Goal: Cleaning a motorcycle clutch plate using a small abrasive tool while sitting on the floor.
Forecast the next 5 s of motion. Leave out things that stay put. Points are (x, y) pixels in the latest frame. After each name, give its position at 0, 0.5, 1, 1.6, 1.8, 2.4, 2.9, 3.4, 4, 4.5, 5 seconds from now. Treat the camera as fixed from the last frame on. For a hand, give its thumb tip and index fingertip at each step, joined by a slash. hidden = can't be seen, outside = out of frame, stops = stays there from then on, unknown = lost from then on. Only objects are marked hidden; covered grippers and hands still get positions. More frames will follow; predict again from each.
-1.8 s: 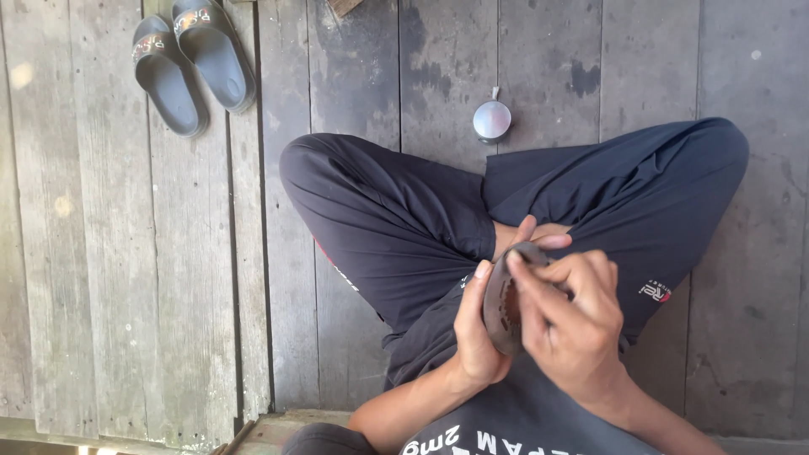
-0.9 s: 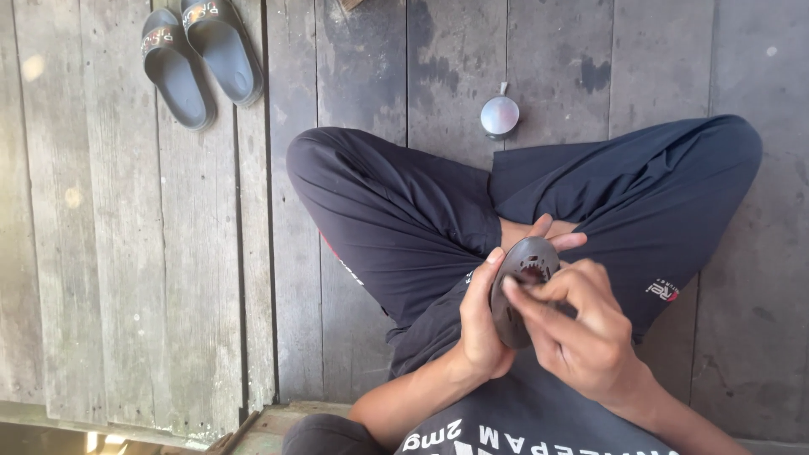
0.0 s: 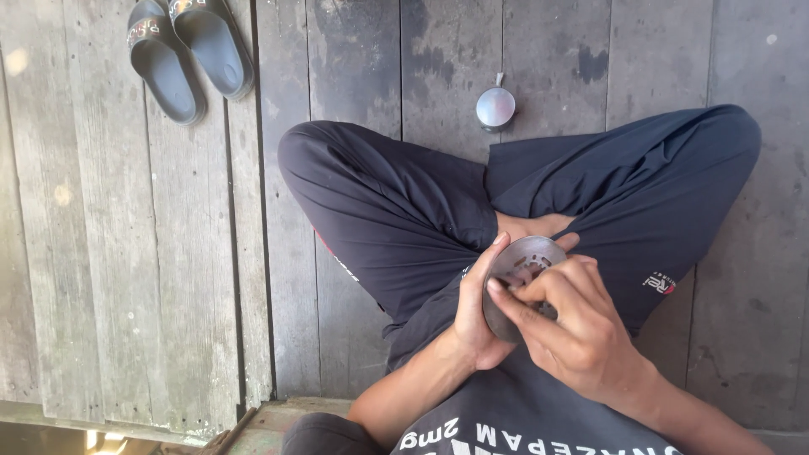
small dark piece of sandpaper: (503, 287) (509, 298) (519, 281) (528, 268) (526, 269) (521, 272) (517, 281) (520, 270) (531, 239) (522, 265) (516, 273)
left hand: (499, 239)/(559, 254) (497, 241)/(564, 241) (491, 240)/(566, 249) (496, 237)/(579, 251) (493, 241)/(568, 242) (492, 239)/(571, 244) (485, 245)/(543, 212) (484, 242)/(548, 214) (486, 245)/(540, 209) (485, 250)/(537, 212) (488, 258)/(539, 212)
right hand: (518, 299)/(495, 278) (515, 308)/(503, 292) (519, 306)/(503, 295) (521, 295)/(508, 283) (520, 295)/(507, 284) (522, 296)/(509, 277) (518, 307)/(505, 286) (522, 291)/(509, 271) (529, 268)/(516, 249) (529, 273)/(515, 251) (516, 294)/(504, 277)

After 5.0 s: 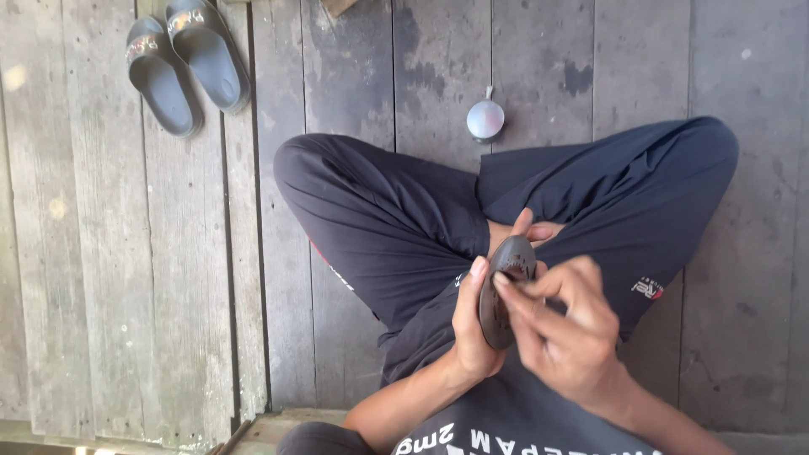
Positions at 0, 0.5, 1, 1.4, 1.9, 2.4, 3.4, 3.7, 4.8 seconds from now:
round metal clutch plate: (508, 292) (512, 294) (516, 293) (513, 289) (513, 290) (512, 290) (516, 289) (517, 290) (518, 270)
small dark piece of sandpaper: (509, 279) (506, 288) (513, 276) (503, 296) (531, 245) (499, 310) (500, 272) (515, 250) (558, 227)
left hand: (482, 266)/(530, 221) (485, 258)/(543, 229) (489, 253)/(547, 233) (488, 251)/(545, 230) (487, 249)/(536, 248) (487, 255)/(547, 228) (482, 248)/(551, 238) (501, 240)/(547, 236) (514, 276)/(522, 242)
right hand: (510, 300)/(497, 283) (507, 304)/(492, 293) (509, 303)/(492, 295) (508, 306)/(494, 292) (533, 256)/(511, 248) (502, 321)/(489, 308) (503, 303)/(486, 293) (522, 276)/(501, 261) (567, 244)/(569, 220)

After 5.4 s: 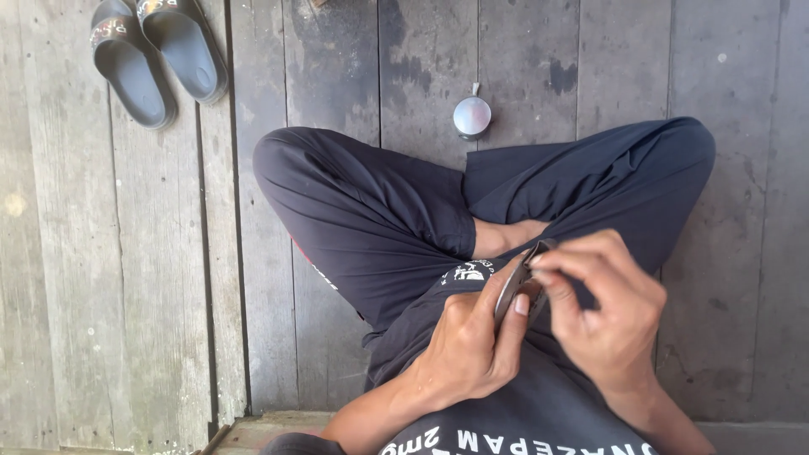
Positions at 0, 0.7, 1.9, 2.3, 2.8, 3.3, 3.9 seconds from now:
round metal clutch plate: (521, 288) (541, 299) (538, 282) (536, 283) (534, 284) (533, 280) (531, 292)
small dark piece of sandpaper: (538, 252) (561, 245) (555, 243) (551, 249) (549, 247) (547, 246) (544, 261)
left hand: (525, 300)/(531, 253) (538, 315)/(549, 274) (538, 305)/(536, 252) (537, 311)/(534, 255) (534, 305)/(531, 253) (532, 298)/(528, 251) (543, 311)/(542, 260)
right hand: (541, 264)/(548, 255) (553, 264)/(556, 261) (542, 273)/(550, 268) (535, 283)/(544, 276) (543, 266)/(550, 258) (542, 256)/(549, 250) (537, 275)/(543, 268)

